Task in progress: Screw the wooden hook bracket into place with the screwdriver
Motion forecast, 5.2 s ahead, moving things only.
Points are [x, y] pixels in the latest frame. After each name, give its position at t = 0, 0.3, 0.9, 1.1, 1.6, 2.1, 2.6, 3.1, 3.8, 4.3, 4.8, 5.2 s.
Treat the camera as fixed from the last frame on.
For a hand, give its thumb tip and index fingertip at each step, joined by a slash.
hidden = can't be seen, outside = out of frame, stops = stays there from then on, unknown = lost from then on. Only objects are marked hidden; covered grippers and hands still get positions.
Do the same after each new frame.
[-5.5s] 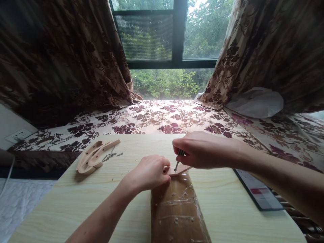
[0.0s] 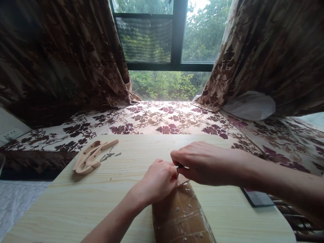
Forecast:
black-handled screwdriver: [179, 167] [179, 165] [178, 164] [179, 164] [180, 163] [178, 162] [179, 160] [180, 160] [179, 162] stops
left hand: [177, 178]/[180, 185] [176, 177]/[178, 185] [177, 176]/[178, 184] [178, 175]/[179, 184] [179, 177]/[177, 184] [174, 176]/[173, 185] [173, 177]/[173, 186] [172, 178]/[171, 186] [173, 177]/[173, 185] [173, 177]/[173, 186] [173, 177]/[174, 185] [171, 179]/[172, 187]
right hand: [185, 170]/[185, 171] [183, 165]/[186, 167] [180, 165]/[183, 165] [183, 165]/[184, 167] [178, 166]/[184, 166] [181, 162]/[181, 164] [178, 164]/[180, 161] [177, 162]/[179, 163] [184, 164]/[178, 164] [177, 162]/[180, 162] [174, 165]/[178, 165] [175, 162]/[177, 162]

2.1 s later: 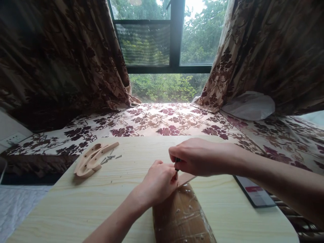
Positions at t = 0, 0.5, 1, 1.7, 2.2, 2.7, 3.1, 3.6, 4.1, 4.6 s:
black-handled screwdriver: [177, 163] [179, 161] [179, 161] [178, 163] [178, 162] [175, 164] [176, 163] [179, 161] [208, 160] [207, 180]
wooden hook bracket: [181, 179] [182, 180] [182, 179] [181, 181] [181, 180] [179, 182] [179, 182] [181, 181] [175, 184] [175, 185]
tape-wrapped cardboard block: [181, 218] [181, 218] [181, 218] [181, 218] [181, 218] [181, 218] [181, 218] [181, 218] [181, 218] [180, 209]
left hand: [174, 177]/[173, 187] [174, 178]/[173, 187] [173, 179]/[171, 187] [173, 178]/[174, 186] [173, 179]/[173, 188] [173, 179]/[174, 187] [171, 181]/[173, 189] [172, 180]/[174, 189] [156, 197]/[162, 175] [160, 199]/[155, 178]
right hand: [180, 163]/[180, 165] [178, 165]/[180, 162] [176, 163]/[179, 164] [183, 165]/[178, 165] [177, 163]/[180, 163] [174, 167]/[177, 166] [175, 163]/[176, 163] [173, 160]/[182, 163] [198, 161]/[193, 160] [195, 190]/[192, 183]

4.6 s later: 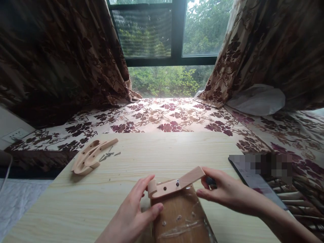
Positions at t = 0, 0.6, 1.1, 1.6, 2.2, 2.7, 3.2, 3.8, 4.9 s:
black-handled screwdriver: [210, 182] [219, 211] [207, 187] [192, 158] [184, 163] [182, 162] [180, 160] [174, 163] [174, 163]
wooden hook bracket: [175, 186] [179, 203] [172, 181] [177, 178] [179, 178] [180, 178] [180, 179] stops
tape-wrapped cardboard block: [180, 217] [169, 191] [176, 211] [181, 231] stops
small metal screw: [177, 183] [179, 202] [174, 179] [174, 179] [174, 179] hidden hidden hidden hidden
left hand: [159, 201]/[155, 177] [156, 223]/[158, 186] [157, 198]/[154, 174] [173, 189]/[171, 190] [172, 181]/[171, 186] [175, 177]/[173, 185] stops
right hand: [198, 192]/[194, 184] [207, 223]/[189, 184] [197, 195]/[195, 190] [183, 156]/[184, 160] [174, 162]/[180, 166] [173, 162]/[179, 168] [171, 166]/[176, 170] [177, 167]/[172, 163] [175, 165]/[175, 165]

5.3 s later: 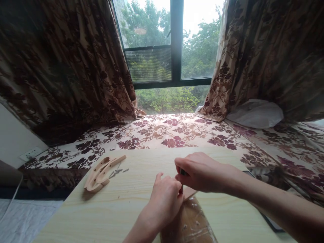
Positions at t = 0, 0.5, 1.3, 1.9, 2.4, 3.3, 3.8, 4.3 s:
wooden hook bracket: [186, 193] [187, 193] [186, 193] [184, 196] hidden hidden [183, 195] [182, 199]
left hand: [180, 191]/[181, 200] [180, 191]/[182, 199] [179, 192]/[183, 198] [185, 191]/[183, 196] [177, 193]/[179, 195] [184, 198]/[183, 194] [182, 200]/[183, 192] outside

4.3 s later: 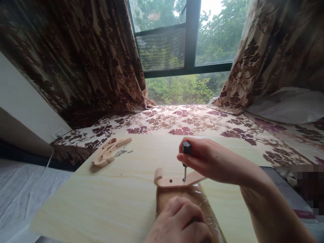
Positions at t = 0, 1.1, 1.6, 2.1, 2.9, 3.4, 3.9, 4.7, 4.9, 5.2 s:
black-handled screwdriver: [186, 158] [185, 141] [181, 142] [184, 139] stops
wooden hook bracket: [180, 181] [186, 160] stops
small metal screw: [184, 180] [181, 161] [181, 160] hidden hidden hidden hidden hidden hidden hidden
left hand: [207, 240]/[208, 235] [176, 166]/[178, 167] [180, 162]/[181, 164] stops
right hand: [179, 157]/[189, 160] [180, 138]/[187, 142] [178, 141]/[183, 144] [179, 140]/[185, 139] [181, 139]/[190, 143] [180, 138]/[189, 140] [181, 140]/[190, 141] [180, 140]/[189, 142] [180, 141]/[184, 143] [180, 140]/[186, 142]

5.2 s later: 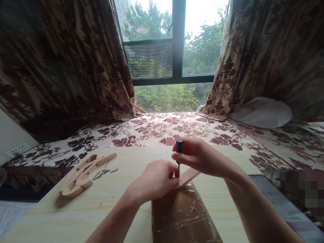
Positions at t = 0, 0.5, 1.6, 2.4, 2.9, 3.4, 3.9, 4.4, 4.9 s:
right hand: [175, 157]/[181, 159] [177, 159]/[181, 160] [173, 159]/[177, 162] [177, 161]/[182, 163] [176, 160]/[177, 163] [176, 155]/[184, 157] stops

